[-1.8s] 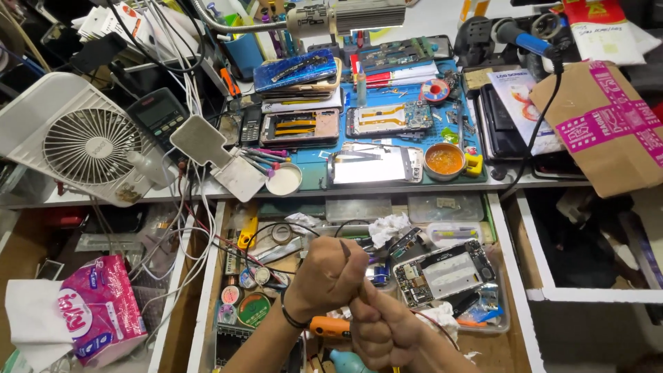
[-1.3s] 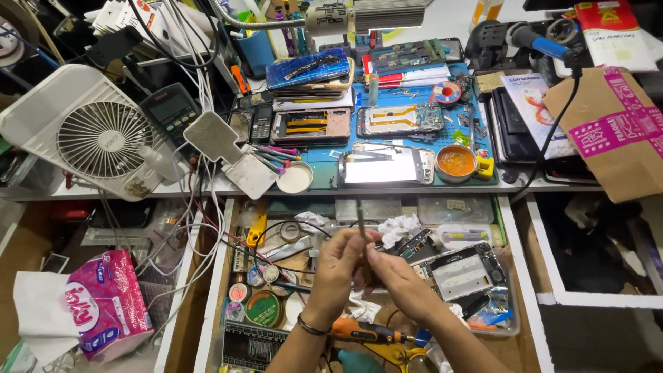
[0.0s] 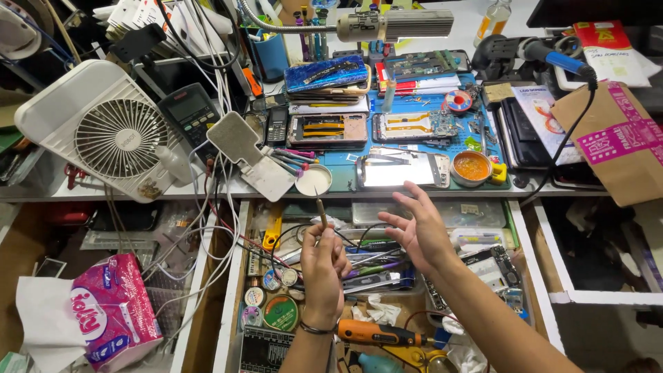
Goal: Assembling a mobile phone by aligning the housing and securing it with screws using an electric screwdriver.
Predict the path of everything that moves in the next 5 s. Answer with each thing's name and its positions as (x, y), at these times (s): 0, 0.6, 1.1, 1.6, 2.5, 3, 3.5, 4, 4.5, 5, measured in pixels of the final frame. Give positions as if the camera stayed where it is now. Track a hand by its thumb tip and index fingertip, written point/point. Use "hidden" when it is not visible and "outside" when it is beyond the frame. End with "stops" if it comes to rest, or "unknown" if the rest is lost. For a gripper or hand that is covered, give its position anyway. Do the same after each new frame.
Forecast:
brass-handled craft knife: (321, 213) (321, 213) (322, 212) (320, 212) (323, 213) (292, 221) (362, 213) (383, 211) (409, 258) (414, 254)
phone LCD screen with ribbon cable: (402, 171) (402, 171) (402, 171) (402, 171) (410, 176) (398, 202) (419, 237) (461, 239) (462, 242) (466, 243)
left hand: (328, 231)/(334, 229) (327, 230)/(333, 229) (328, 229)/(333, 229) (327, 230)/(333, 229) (329, 232)/(335, 230) (313, 226)/(318, 240) (394, 243)/(369, 246) (376, 220)/(385, 246) (403, 267)/(418, 246) (402, 262)/(412, 245)
right hand: (396, 197)/(403, 181) (396, 190)/(403, 178) (397, 188)/(404, 176) (397, 183)/(402, 171) (408, 185)/(414, 186) (407, 216)/(418, 213) (438, 247)/(456, 220) (454, 252)/(443, 220) (448, 257)/(443, 226) (455, 254)/(449, 226)

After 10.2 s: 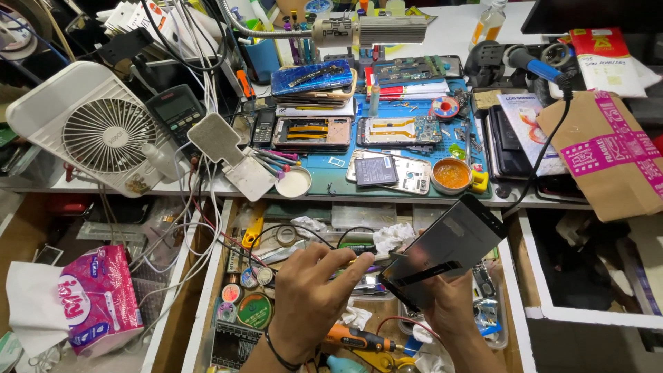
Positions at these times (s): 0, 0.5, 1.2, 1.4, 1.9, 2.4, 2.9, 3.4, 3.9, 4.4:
brass-handled craft knife: (372, 258) (344, 235) (296, 203) (316, 239) hidden hidden hidden hidden hidden hidden
phone LCD screen with ribbon cable: (443, 254) (443, 252) (474, 247) (477, 242) (462, 252) (458, 250) (459, 253) (457, 256) (458, 258) (462, 258)
left hand: (361, 260)/(370, 256) (339, 250)/(340, 232) (306, 236)/(312, 204) (312, 250)/(321, 238) (403, 254)/(413, 248) (412, 262)/(415, 263) (412, 256)/(392, 264) (413, 263)/(413, 274) (427, 265)/(421, 277) (431, 267)/(425, 276)
right hand: (422, 271)/(422, 238) (429, 270)/(430, 238) (483, 255)/(463, 224) (489, 249)/(467, 219) (453, 261)/(448, 235) (434, 261)/(431, 236) (423, 262)/(420, 225) (438, 266)/(432, 240) (444, 268)/(437, 242) (449, 269)/(444, 243)

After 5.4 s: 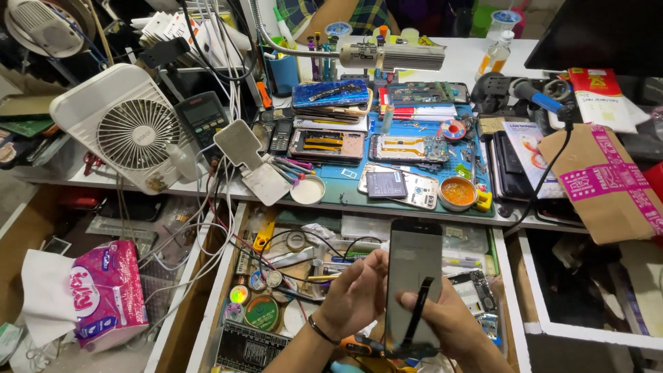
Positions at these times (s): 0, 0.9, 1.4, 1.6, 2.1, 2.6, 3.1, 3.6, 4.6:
phone LCD screen with ribbon cable: (414, 285) (335, 257) (266, 230) (264, 228) (257, 227) (257, 226) (259, 226) (258, 226) (254, 226)
crumpled white tissue: (402, 245) (402, 245) (402, 245) (402, 245) (396, 248) (387, 245) (351, 257) (365, 279) (365, 279)
left hand: (362, 260)/(388, 268) (315, 268)/(353, 249) (241, 245)/(281, 208) (238, 241)/(277, 206) (235, 240)/(268, 206) (235, 240)/(269, 204) (238, 239)/(270, 206) (236, 239)/(268, 206) (232, 241)/(262, 205)
right hand: (403, 294)/(400, 277) (347, 260)/(334, 264) (401, 239)/(381, 248) (435, 257)/(415, 249) (389, 270)/(384, 255) (407, 251)/(388, 241) (345, 267)/(352, 265) (372, 212)/(372, 185) (386, 200)/(373, 167)

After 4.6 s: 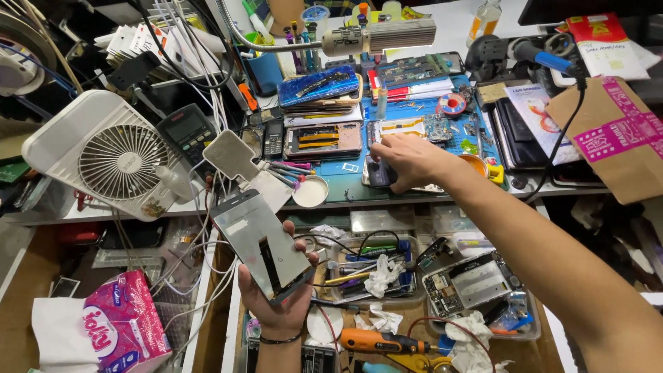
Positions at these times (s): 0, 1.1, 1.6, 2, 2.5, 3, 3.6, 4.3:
phone LCD screen with ribbon cable: (262, 246) (260, 248) (263, 247) (273, 244) (274, 244) (275, 244) (287, 244) (323, 249)
white phone mid-frame with black perforated plate: (468, 284) (468, 284) (468, 284) (468, 284) (468, 284) (475, 287) (471, 258) (468, 239)
dark flat phone battery: (382, 172) (337, 182) stops
left hand: (242, 266)/(267, 221) (239, 269)/(268, 222) (246, 269)/(278, 224) (255, 265)/(286, 221) (257, 265)/(280, 221) (255, 263)/(283, 221) (269, 261)/(293, 220) (307, 263)/(338, 228)
right hand: (394, 191)/(376, 158) (394, 184)/(394, 151) (412, 212)/(406, 198) (500, 300)/(470, 259) (492, 291)/(464, 274) (499, 308)/(471, 277) (493, 297)/(473, 229) (509, 254)/(443, 224)

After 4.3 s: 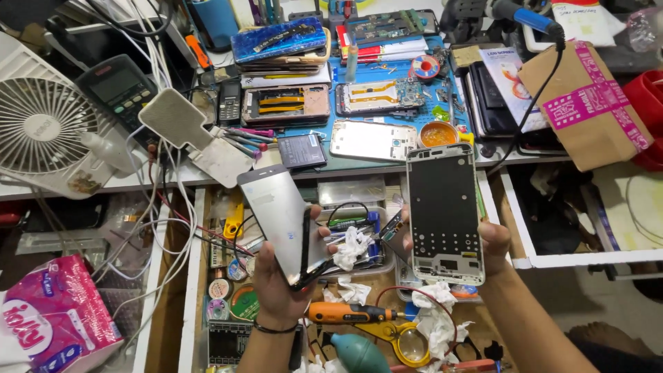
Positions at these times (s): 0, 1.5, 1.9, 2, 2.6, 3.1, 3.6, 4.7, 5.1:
phone LCD screen with ribbon cable: (285, 227) (299, 212) (305, 209) (306, 208) (312, 206) (431, 257) (427, 253) (409, 257) (409, 257)
white phone mid-frame with black perforated plate: (444, 214) (489, 180) (495, 177) (496, 178) (525, 174) (570, 191) (565, 200) (529, 213) (513, 215)
orange and black electric screwdriver: (349, 313) (349, 313) (349, 313) (349, 313) (349, 313) (349, 313) (349, 313) (347, 320) (290, 331)
left hand: (267, 243)/(302, 203) (274, 235)/(299, 195) (275, 230)/(304, 196) (276, 228)/(304, 194) (298, 239)/(319, 208) (426, 277)/(421, 267) (437, 259)/(417, 234) (334, 333)/(344, 307) (294, 333)/(300, 314)
right hand: (482, 227)/(414, 197) (514, 219)/(457, 158) (507, 223)/(466, 166) (505, 223)/(471, 161) (543, 236)/(497, 153) (567, 239)/(530, 159) (555, 246)/(517, 170) (509, 249)/(497, 171) (499, 252)/(488, 174)

